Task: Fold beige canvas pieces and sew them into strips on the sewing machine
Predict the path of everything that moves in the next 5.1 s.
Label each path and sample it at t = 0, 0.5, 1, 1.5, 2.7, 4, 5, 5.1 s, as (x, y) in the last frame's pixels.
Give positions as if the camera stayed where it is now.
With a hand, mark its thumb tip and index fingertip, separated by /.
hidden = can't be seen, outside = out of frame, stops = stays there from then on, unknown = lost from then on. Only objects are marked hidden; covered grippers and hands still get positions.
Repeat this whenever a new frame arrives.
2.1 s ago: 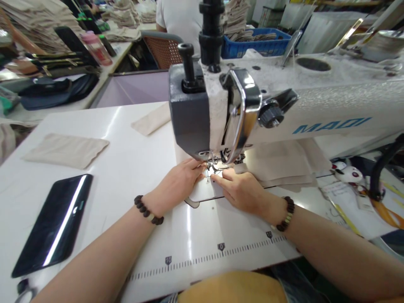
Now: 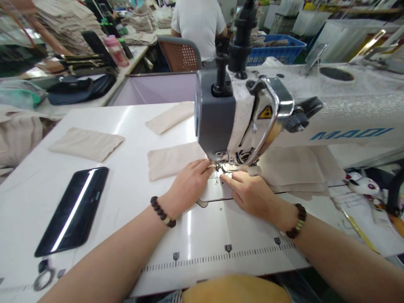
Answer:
beige canvas piece: (180, 159) (177, 138) stops
beige canvas piece: (295, 166) (295, 166) (295, 165) (312, 221) (192, 223) (191, 218) (188, 216) (187, 216)
left hand: (211, 176)/(215, 173) (203, 168)/(199, 153) (210, 195)/(208, 183) (246, 229)/(276, 218) (160, 225)/(149, 248) (153, 225)/(162, 213) (157, 223)/(162, 211) (157, 223)/(162, 212)
right hand: (233, 187)/(222, 180) (242, 194)/(237, 191) (280, 182)/(279, 188) (300, 280)/(289, 280) (242, 229)/(226, 222) (231, 215)/(225, 202) (232, 212)/(223, 201) (232, 212)/(223, 201)

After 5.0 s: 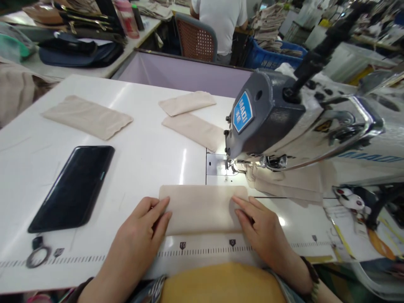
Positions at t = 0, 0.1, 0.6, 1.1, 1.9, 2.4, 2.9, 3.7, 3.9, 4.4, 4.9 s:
beige canvas piece: (202, 209) (202, 209) (202, 208) (204, 209) (206, 207) (201, 210) (217, 168) (220, 162) (220, 162) (220, 161) (216, 155)
left hand: (169, 211)/(172, 200) (169, 211)/(171, 200) (171, 211)/(171, 200) (170, 212)/(175, 195) (208, 216)/(207, 194) (174, 222)/(172, 198) (218, 172)/(218, 166) (224, 171)/(222, 166) (225, 172)/(222, 166) (228, 188)/(221, 190) (227, 174)/(223, 176)
right hand: (241, 210)/(231, 198) (241, 210)/(231, 199) (241, 208)/(230, 198) (238, 207)/(242, 191) (212, 222)/(209, 197) (212, 221)/(209, 197) (240, 199)/(227, 195) (241, 187)/(231, 186) (241, 187)/(231, 186) (241, 193)/(231, 191) (243, 183)/(230, 175)

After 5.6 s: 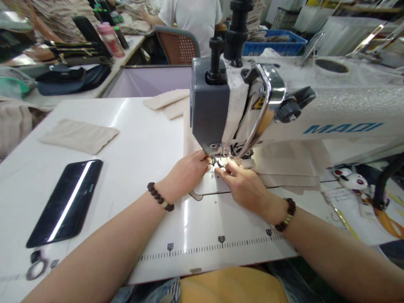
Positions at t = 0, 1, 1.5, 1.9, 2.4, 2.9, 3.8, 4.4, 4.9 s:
beige canvas piece: (194, 147) (175, 184) (177, 179) (176, 163) (176, 152) (184, 138) (200, 163) (200, 159) (200, 157)
left hand: (209, 166)/(208, 167) (219, 192)/(209, 191) (211, 191)/(209, 196) unknown
right hand: (230, 177)/(216, 170) (230, 178)/(217, 172) (224, 192)/(220, 192) (226, 178)/(216, 172) (227, 177)/(216, 171) (230, 180)/(216, 173) (228, 187)/(220, 187) (228, 181)/(217, 177) (228, 183)/(217, 179)

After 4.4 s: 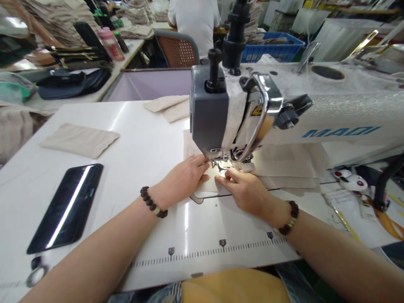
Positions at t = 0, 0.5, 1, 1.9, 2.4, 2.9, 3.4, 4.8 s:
beige canvas piece: (201, 162) (200, 161) (197, 155) (177, 185) (181, 185) (176, 168) (173, 160) (157, 133)
left hand: (209, 175)/(211, 169) (210, 180)/(210, 180) unknown
right hand: (229, 184)/(217, 180) (228, 186)/(217, 182) (227, 183)/(217, 181) (230, 187)/(220, 188) (229, 199)/(223, 200) (227, 185)/(217, 179) (227, 183)/(217, 175) (279, 169)/(276, 173)

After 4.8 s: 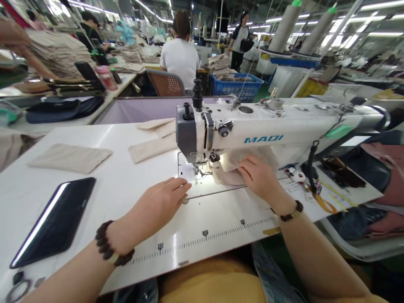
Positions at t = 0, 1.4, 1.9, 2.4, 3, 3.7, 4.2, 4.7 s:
beige canvas piece: (245, 162) hidden hidden (177, 205) (184, 211) (181, 211) stops

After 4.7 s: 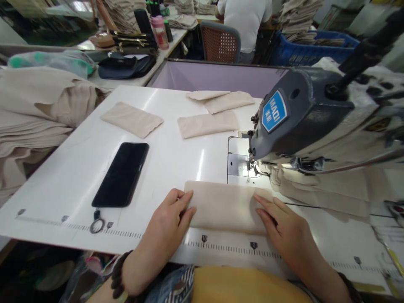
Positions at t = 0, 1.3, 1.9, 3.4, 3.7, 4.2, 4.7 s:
beige canvas piece: (226, 207) (229, 211) (227, 206) (238, 164) (239, 161) (239, 158) (239, 158)
left hand: (192, 205)/(194, 193) (208, 213)/(213, 208) (231, 215)/(227, 192) (245, 177)/(245, 169) (245, 174)/(245, 168) (245, 170)/(244, 166) (243, 169)/(244, 165)
right hand: (263, 209)/(253, 197) (260, 210)/(253, 194) (234, 222)/(233, 198) (263, 191)/(250, 183) (263, 190)/(249, 181) (264, 187)/(249, 175) (264, 187)/(250, 174)

